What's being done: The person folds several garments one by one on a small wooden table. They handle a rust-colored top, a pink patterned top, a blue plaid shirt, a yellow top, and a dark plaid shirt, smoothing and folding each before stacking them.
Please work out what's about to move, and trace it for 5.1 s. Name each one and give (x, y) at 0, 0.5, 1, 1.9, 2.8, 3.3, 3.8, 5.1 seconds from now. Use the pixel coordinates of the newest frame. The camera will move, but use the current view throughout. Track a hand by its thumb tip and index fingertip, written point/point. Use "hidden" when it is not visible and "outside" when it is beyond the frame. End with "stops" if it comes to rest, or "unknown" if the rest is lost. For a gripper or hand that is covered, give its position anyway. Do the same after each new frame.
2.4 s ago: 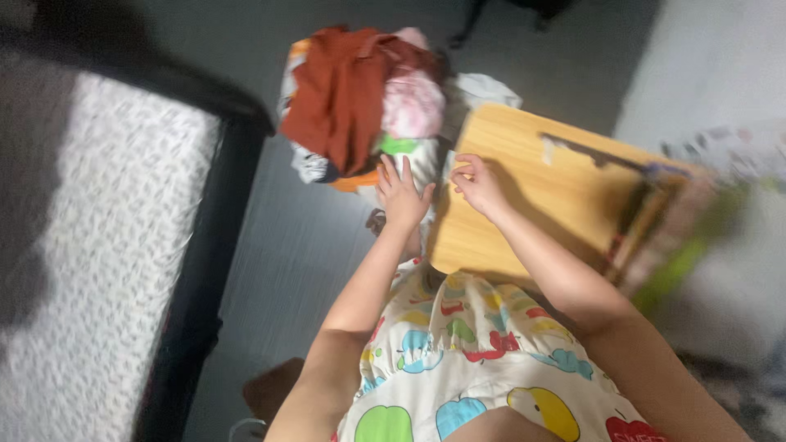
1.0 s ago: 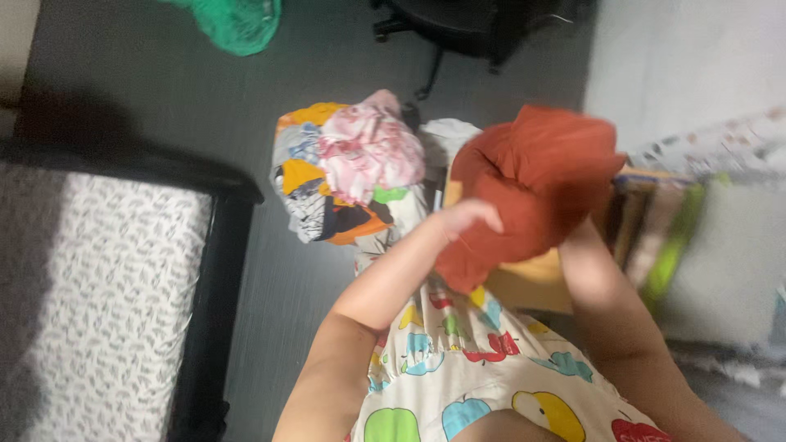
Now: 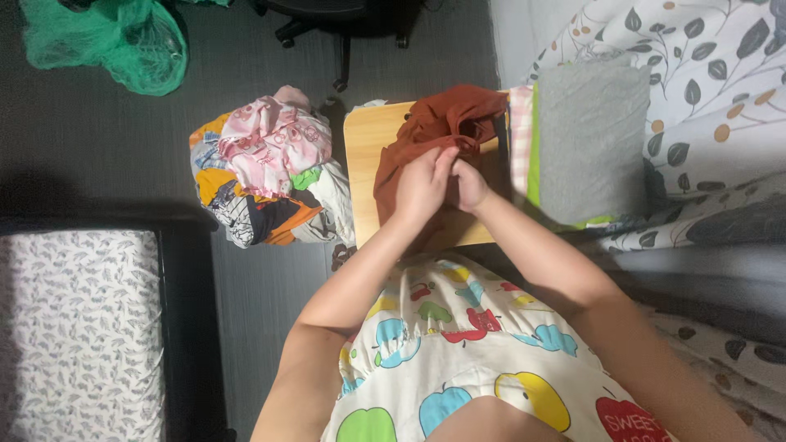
rust-colored pants: (440, 138) (458, 169) (426, 136) (426, 163) (408, 180) (481, 195) (412, 158) (472, 123)
left hand: (454, 149)/(446, 163) (511, 286)/(504, 261) (498, 151)/(475, 151) (418, 132)/(411, 128) (421, 181)/(422, 159) (383, 255)/(386, 256) (410, 131)/(405, 124) (465, 178)/(473, 152)
right hand: (448, 164)/(433, 165) (436, 133)/(424, 134) (414, 133)/(408, 130) (397, 139)/(392, 134) (395, 239)/(383, 229) (537, 197)/(509, 165) (416, 153)/(411, 150) (419, 104)/(432, 91)

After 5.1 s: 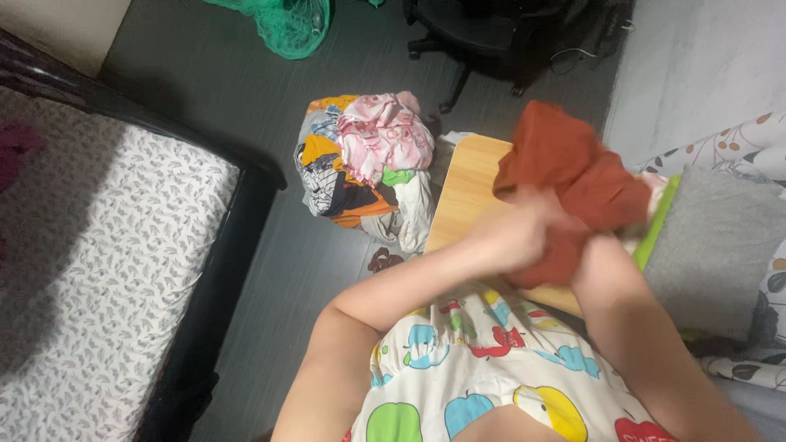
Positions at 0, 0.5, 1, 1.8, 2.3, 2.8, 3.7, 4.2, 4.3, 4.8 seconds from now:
rust-colored pants: (569, 184) (522, 172) (522, 206) (523, 234) (568, 197) (587, 224) (543, 215) (532, 238) (529, 242) (538, 237)
left hand: (548, 233)/(564, 211) (561, 233)/(571, 224) (503, 161)/(502, 158) (532, 163)/(538, 179) (526, 211)/(524, 156) (543, 135)/(539, 129) (482, 161)/(466, 164) (516, 189)/(526, 157) (513, 195)/(522, 176) (532, 205)/(523, 201)
right hand: (515, 148)/(530, 141) (478, 150)/(492, 142) (496, 160)/(507, 157) (530, 219)/(515, 210) (701, 174)/(701, 167) (701, 264)/(707, 254) (659, 209)/(665, 196) (538, 195)/(547, 160) (534, 212)/(539, 162) (524, 196)/(560, 174)

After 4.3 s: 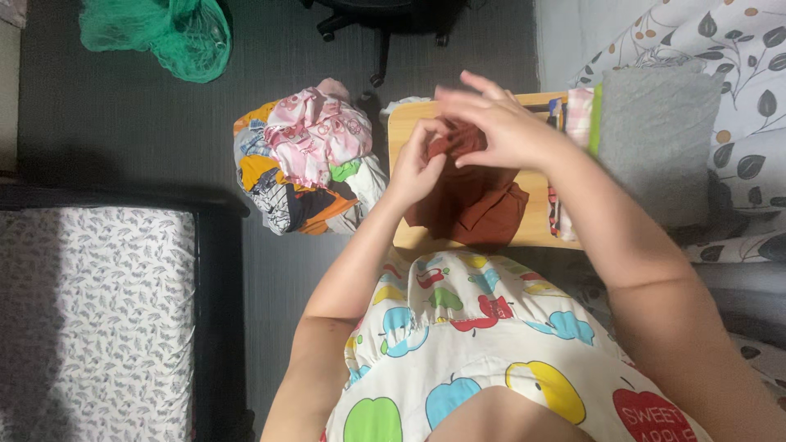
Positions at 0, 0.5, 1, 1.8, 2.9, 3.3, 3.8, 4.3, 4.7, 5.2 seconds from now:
rust-colored pants: (469, 190) (476, 182) (478, 169) (498, 104) (524, 102) (490, 123) (507, 163) (442, 169) (440, 124) (489, 101)
left hand: (442, 150)/(443, 129) (462, 154)/(453, 153) (454, 131)/(447, 127) (520, 117)/(472, 104) (440, 93)/(440, 95) (415, 63)/(415, 57) (435, 175)/(440, 175) (396, 101)/(423, 97) (390, 78)/(430, 70) (375, 72)/(432, 53)
right hand: (462, 160)/(448, 110) (446, 148)/(473, 115) (458, 133)/(480, 109) (508, 59)/(531, 57) (573, 166)/(625, 105) (610, 231)/(619, 181) (598, 89)/(621, 79) (504, 120)/(500, 124) (504, 152)/(496, 116) (587, 27)/(563, 20)

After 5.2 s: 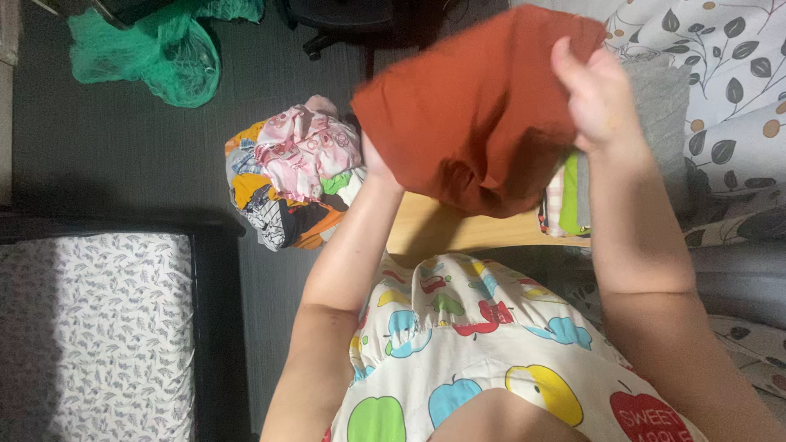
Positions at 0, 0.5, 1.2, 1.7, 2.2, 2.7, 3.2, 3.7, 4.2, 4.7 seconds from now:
rust-colored pants: (476, 117) (494, 110) (503, 144) (483, 121) (471, 115) (444, 179) (450, 182) (450, 187) (448, 194) (445, 186)
left hand: (366, 93)/(420, 74) (373, 76)/(417, 72) (405, 112)/(429, 111) outside (405, 209)/(407, 193) (427, 237)/(429, 230) (432, 143)/(418, 139) (446, 152)/(446, 151) (455, 204)/(458, 201) (430, 153)/(417, 136)
right hand: (563, 46)/(541, 40) (552, 116)/(556, 43) (590, 132)/(604, 51) outside (533, 203)/(529, 178) (500, 231)/(502, 229) (468, 138)/(490, 113) (461, 174)/(477, 169) (484, 197)/(474, 188) (473, 216)/(466, 203)

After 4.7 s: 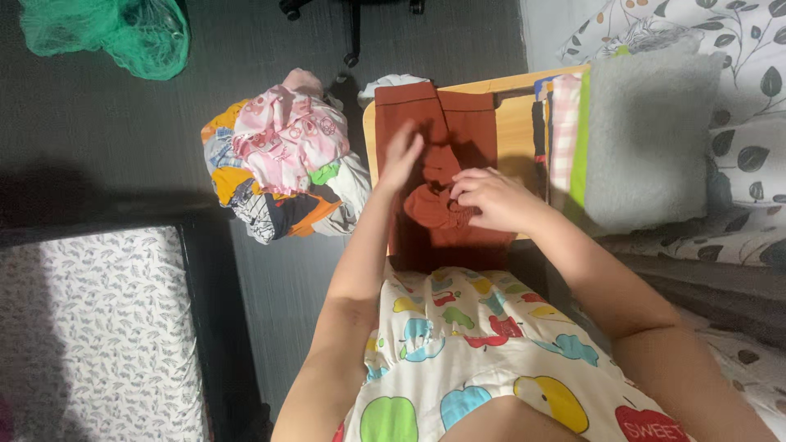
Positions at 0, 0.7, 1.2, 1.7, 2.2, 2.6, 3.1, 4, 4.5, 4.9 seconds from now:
rust-colored pants: (440, 182) (443, 181) (434, 176) (439, 176) (460, 174) (468, 172) (462, 166) (453, 170) (453, 154) (455, 150)
left hand: (423, 140)/(407, 118) (425, 135)/(442, 148) (409, 137)/(408, 126) (408, 134)/(379, 131) (479, 197)/(486, 160) (458, 126)/(429, 101) (457, 129)/(444, 129) (434, 240)/(441, 219) (422, 163)/(386, 155) (434, 176)/(418, 164)
right hand: (471, 221)/(464, 207) (453, 216)/(464, 194) (430, 129)/(439, 109) (434, 146)/(453, 128) (501, 181)/(475, 147) (502, 129)/(518, 112) (465, 128)/(486, 123) (484, 233)/(479, 212) (483, 145)/(512, 128) (480, 155)/(503, 143)

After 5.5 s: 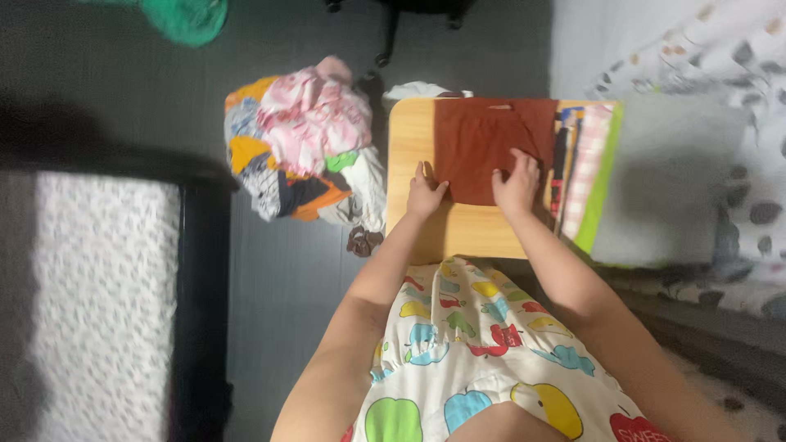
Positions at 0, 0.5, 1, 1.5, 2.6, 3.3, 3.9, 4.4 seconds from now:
pink patterned satin top: (314, 119) (314, 119) (325, 115) (310, 162) (508, 186) (517, 134) (461, 177) (456, 194)
left hand: (448, 185)/(417, 161) (345, 190)/(323, 186) (331, 182)/(322, 181) (323, 151)/(339, 147) (426, 141)/(383, 105) (414, 129)/(430, 121) (412, 150)/(416, 145) (431, 144)/(436, 149)
right hand: (498, 173)/(514, 152) (371, 170)/(365, 145) (362, 165)/(359, 149) (394, 232)/(390, 230) (626, 186)/(604, 146) (529, 166)/(539, 114) (512, 165)/(530, 153) (479, 207)/(470, 197)

